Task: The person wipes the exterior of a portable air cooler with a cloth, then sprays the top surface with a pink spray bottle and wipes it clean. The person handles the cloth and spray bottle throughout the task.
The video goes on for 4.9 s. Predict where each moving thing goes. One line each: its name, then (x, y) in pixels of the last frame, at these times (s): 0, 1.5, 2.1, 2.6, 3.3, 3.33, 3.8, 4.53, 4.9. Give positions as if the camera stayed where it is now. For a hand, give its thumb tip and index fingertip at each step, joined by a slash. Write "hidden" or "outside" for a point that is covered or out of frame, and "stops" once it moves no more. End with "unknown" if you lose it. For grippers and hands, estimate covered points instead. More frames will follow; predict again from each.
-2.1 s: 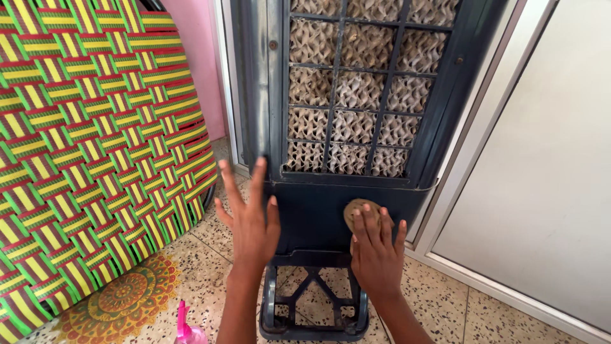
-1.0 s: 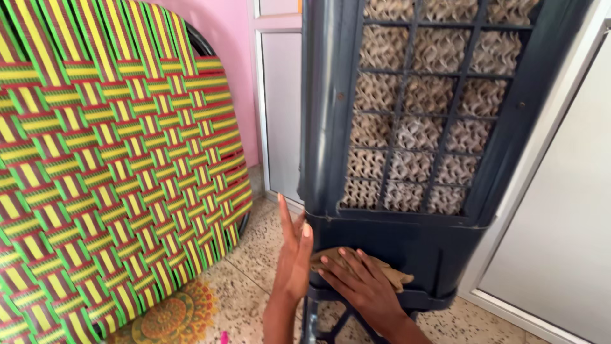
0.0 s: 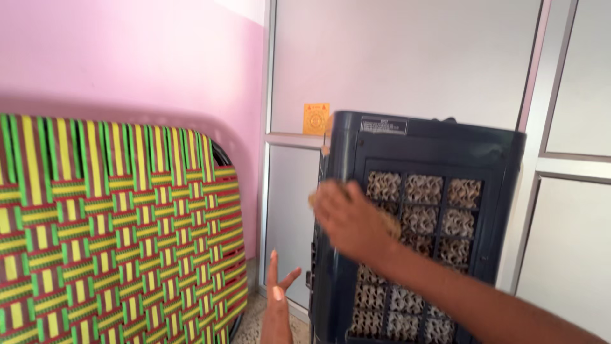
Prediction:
brown cloth: (368, 212) (467, 158) (369, 110) (412, 147) (446, 158) (446, 159) (425, 162) (432, 168) (437, 166)
left hand: (275, 284)/(271, 253) (381, 166)/(354, 107) (364, 164)/(360, 103) (371, 177)/(359, 109) (373, 171)/(356, 108) (373, 171)/(356, 108) (369, 169)/(355, 111) (364, 159)/(356, 112) (366, 144)/(355, 109)
right hand: (337, 218)/(315, 197) (468, 140)/(461, 117) (366, 128)/(369, 99) (411, 134)/(416, 107) (449, 158)/(461, 125) (449, 161)/(460, 127) (414, 191)/(413, 138) (452, 205)/(423, 172) (451, 208)/(436, 164)

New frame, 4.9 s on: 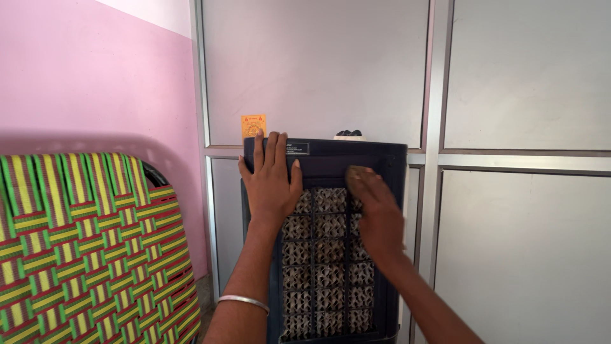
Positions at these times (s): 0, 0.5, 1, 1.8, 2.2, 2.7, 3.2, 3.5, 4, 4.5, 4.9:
brown cloth: (357, 179) (297, 138) (383, 136) (304, 136) (368, 136) (395, 176) (387, 257) (395, 208) (345, 159) (366, 159) (399, 166)
right hand: (374, 214)/(356, 176) (318, 169)/(301, 138) (397, 163)/(385, 132) (319, 160)/(307, 128) (386, 167)/(371, 133) (405, 158)/(404, 133) (399, 254)/(399, 221) (407, 197)/(407, 168) (335, 157)/(317, 130) (359, 154)/(336, 132) (388, 166)/(375, 133)

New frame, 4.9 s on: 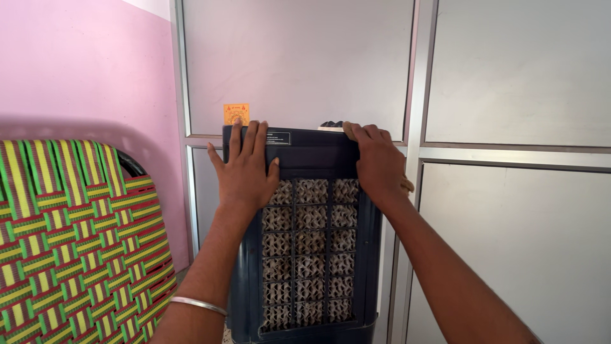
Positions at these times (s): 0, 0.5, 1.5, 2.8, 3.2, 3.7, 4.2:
brown cloth: (377, 161) (341, 159) outside outside outside outside (230, 25)
pink spray bottle: hidden hidden outside outside outside outside (91, 104)
left hand: (273, 161)/(260, 123) (269, 172)/(256, 132) outside outside outside (162, 333)/(155, 315) (161, 114)/(172, 115)
right hand: (366, 161)/(354, 127) (346, 173)/(341, 134) outside/(197, 338) outside outside (201, 326)/(173, 292) (248, 20)/outside

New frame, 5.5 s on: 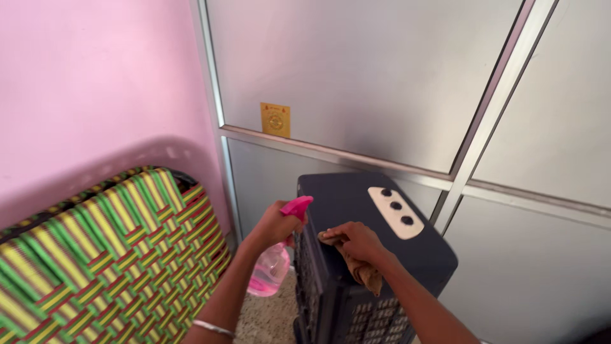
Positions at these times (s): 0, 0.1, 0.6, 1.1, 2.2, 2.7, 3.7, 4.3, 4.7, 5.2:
brown cloth: (357, 266) (360, 254) (364, 247) (370, 232) (403, 262) (402, 279) (387, 286) (395, 286) (400, 283) (451, 278)
pink spray bottle: (275, 253) (273, 249) (291, 230) (292, 231) (298, 258) (268, 269) (276, 274) (320, 242) (323, 256) (334, 268)
left hand: (299, 221)/(303, 225) (297, 220)/(302, 223) (317, 218)/(321, 220) (322, 217)/(320, 223) (335, 242)/(338, 245) (308, 251)/(310, 249) (318, 256)/(319, 255) (359, 223)/(355, 227) (362, 236)/(357, 244) (379, 257)/(375, 265)
right hand: (348, 243)/(327, 236) (354, 231)/(336, 218) (357, 226)/(354, 216) (377, 211)/(371, 202) (407, 236)/(401, 225) (412, 252)/(409, 242) (389, 270)/(381, 252) (391, 265)/(381, 255) (392, 258)/(383, 250) (458, 256)/(455, 247)

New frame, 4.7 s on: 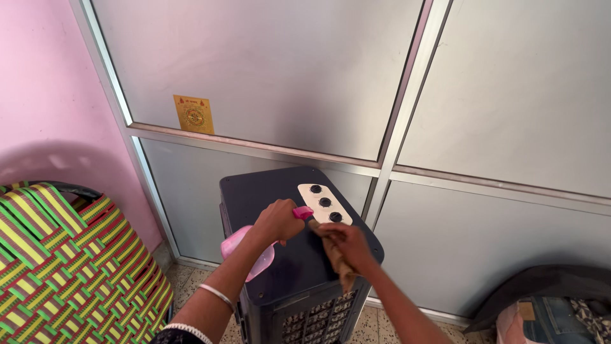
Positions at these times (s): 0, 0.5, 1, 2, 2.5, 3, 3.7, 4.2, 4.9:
brown cloth: (336, 256) (384, 244) (365, 246) (325, 252) (341, 246) (353, 244) (353, 250) (355, 262) (370, 281)
pink spray bottle: (255, 246) (263, 259) (216, 259) (169, 268) (194, 261) (239, 218) (242, 217) (217, 237) (217, 237)
dark blue air cooler: (298, 260) (298, 260) (298, 260) (298, 260) (298, 260) (298, 260) (298, 260) (305, 273) (301, 277)
left hand: (295, 220)/(291, 227) (310, 239)/(308, 246) (271, 251)/(270, 251) (217, 226)/(219, 230) (228, 218)/(235, 215) (255, 191)/(258, 174) (271, 221)/(224, 202) (276, 247)/(222, 219) (267, 256)/(210, 221)
right hand: (328, 233)/(320, 227) (389, 223)/(387, 215) (370, 221)/(366, 214) (328, 225)/(318, 219) (349, 222)/(338, 215) (347, 218)/(363, 210) (350, 226)/(362, 224) (357, 234)/(371, 233) (362, 251)/(378, 242)

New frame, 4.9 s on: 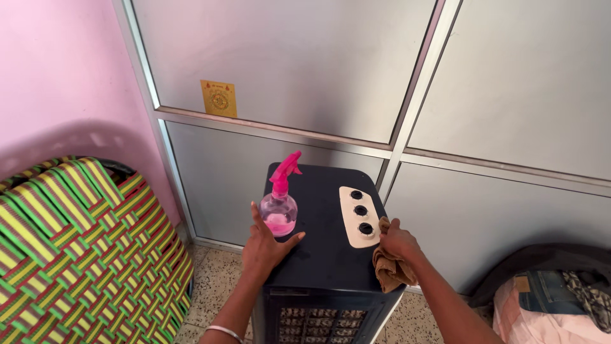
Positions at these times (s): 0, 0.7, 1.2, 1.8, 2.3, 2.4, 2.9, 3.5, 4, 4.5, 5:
brown cloth: (390, 263) (394, 299) (375, 238) (364, 233) (362, 235) (362, 235) (362, 240) (365, 240) (365, 239) (358, 248) (341, 279)
dark blue air cooler: (327, 258) (315, 281) (315, 282) (315, 282) (315, 282) (313, 284) (315, 287) (308, 285) (308, 279) (303, 276) (289, 291)
left hand: (302, 237)/(248, 205) (288, 251)/(238, 208) (274, 260)/(235, 251) (265, 259)/(229, 244) (272, 260)/(232, 243) (272, 261)/(231, 243) (270, 265)/(229, 243) (251, 268)/(210, 263) (247, 255)/(213, 244) (239, 246)/(205, 229) (210, 244)/(180, 223)
right hand: (382, 235)/(396, 227) (379, 266)/(387, 250) (362, 216)/(362, 203) (359, 222)/(356, 216) (357, 225)/(357, 216) (357, 225)/(356, 215) (358, 227)/(357, 219) (358, 220)/(355, 202) (359, 221)/(358, 208) (356, 227)/(354, 216) (340, 252)/(339, 241)

